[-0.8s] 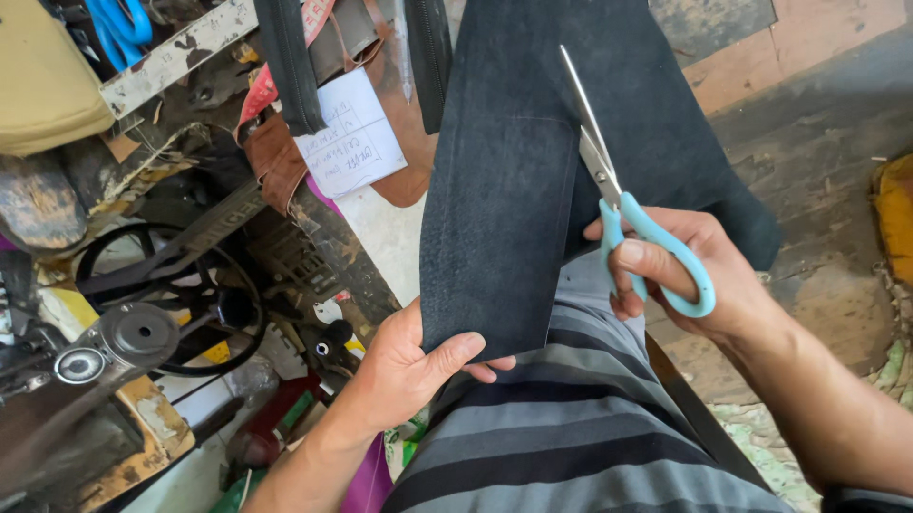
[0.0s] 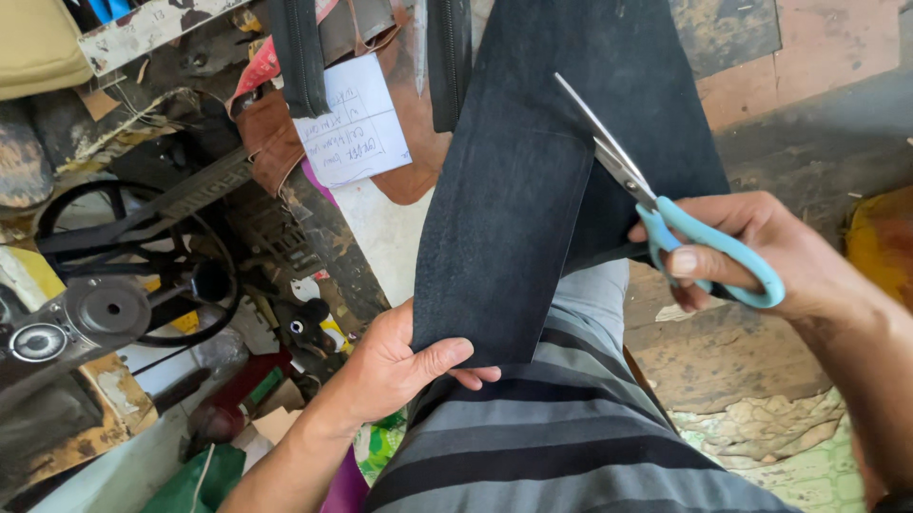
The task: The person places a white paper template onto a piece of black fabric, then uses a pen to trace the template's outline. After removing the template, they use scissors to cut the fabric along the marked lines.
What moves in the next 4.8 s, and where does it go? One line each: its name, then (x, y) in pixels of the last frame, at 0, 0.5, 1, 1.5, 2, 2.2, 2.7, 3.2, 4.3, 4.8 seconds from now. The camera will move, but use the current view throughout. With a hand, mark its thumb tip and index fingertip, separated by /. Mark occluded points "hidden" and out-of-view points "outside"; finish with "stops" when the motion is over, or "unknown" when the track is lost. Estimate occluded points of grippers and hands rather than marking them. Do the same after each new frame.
scissors with light blue handles: (656, 214) (692, 183) (705, 158) (710, 156) (698, 154) (691, 150) (676, 147) (665, 142) (613, 137) (603, 135)
large black fabric sheet: (613, 107) (620, 108) (621, 103) (623, 99) (629, 100) (629, 100) (630, 98) (634, 89) (627, 75) (624, 69)
left hand: (466, 348)/(476, 313) (467, 345)/(477, 321) (467, 347)/(475, 328) (467, 348)/(472, 339) (466, 354)/(474, 338) (464, 355)/(470, 342) (464, 360)/(472, 347) (466, 359)/(475, 342) (456, 369)/(466, 348) (440, 375)/(454, 358)
right hand: (677, 266)/(633, 239) (725, 240)/(672, 209) (753, 208)/(695, 176) (761, 209)/(698, 177) (750, 209)/(684, 173) (741, 204)/(678, 169) (731, 197)/(663, 158) (716, 194)/(652, 164) (670, 191)/(614, 169) (659, 188)/(601, 167)

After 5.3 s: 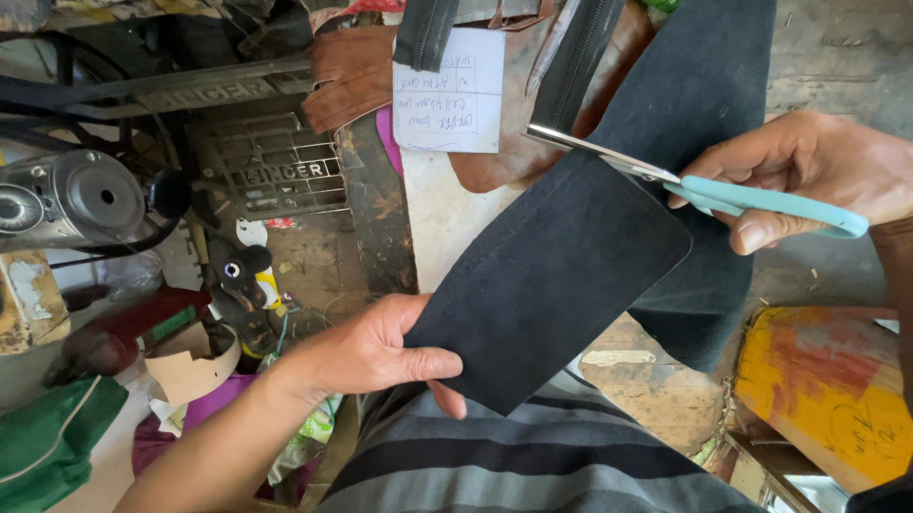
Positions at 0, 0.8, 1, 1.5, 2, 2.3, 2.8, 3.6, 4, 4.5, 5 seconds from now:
scissors with light blue handles: (692, 187) (689, 180) (691, 178) (685, 180) (689, 178) (689, 178) (689, 179) (661, 231) (646, 265) (747, 241) (711, 265)
large black fabric sheet: (692, 143) (694, 147) (694, 147) (694, 147) (694, 147) (694, 147) (694, 147) (694, 147) (694, 147) (633, 252) (650, 254)
small rectangular black fabric piece: (549, 279) (501, 263) (493, 259) (474, 249) (456, 240) (452, 234) (447, 232) (460, 246) (446, 278) hidden hidden
left hand: (455, 369)/(466, 355) (399, 329)/(416, 323) (390, 320)/(404, 312) (369, 295)/(387, 290) (352, 268)/(373, 267) (350, 258)/(365, 256) (346, 248)/(362, 249) (354, 282)/(371, 279) (355, 321)/(360, 315) (547, 374)/(574, 359) (617, 318)/(627, 301)
right hand: (737, 247)/(672, 198) (741, 236)/(679, 185) (740, 237)/(680, 191) (737, 233)/(678, 189) (740, 232)/(680, 189) (744, 232)/(683, 190) (744, 228)/(679, 190) (689, 295)/(651, 278) (650, 325)/(619, 297) (717, 283)/(688, 235) (668, 274)/(669, 245)

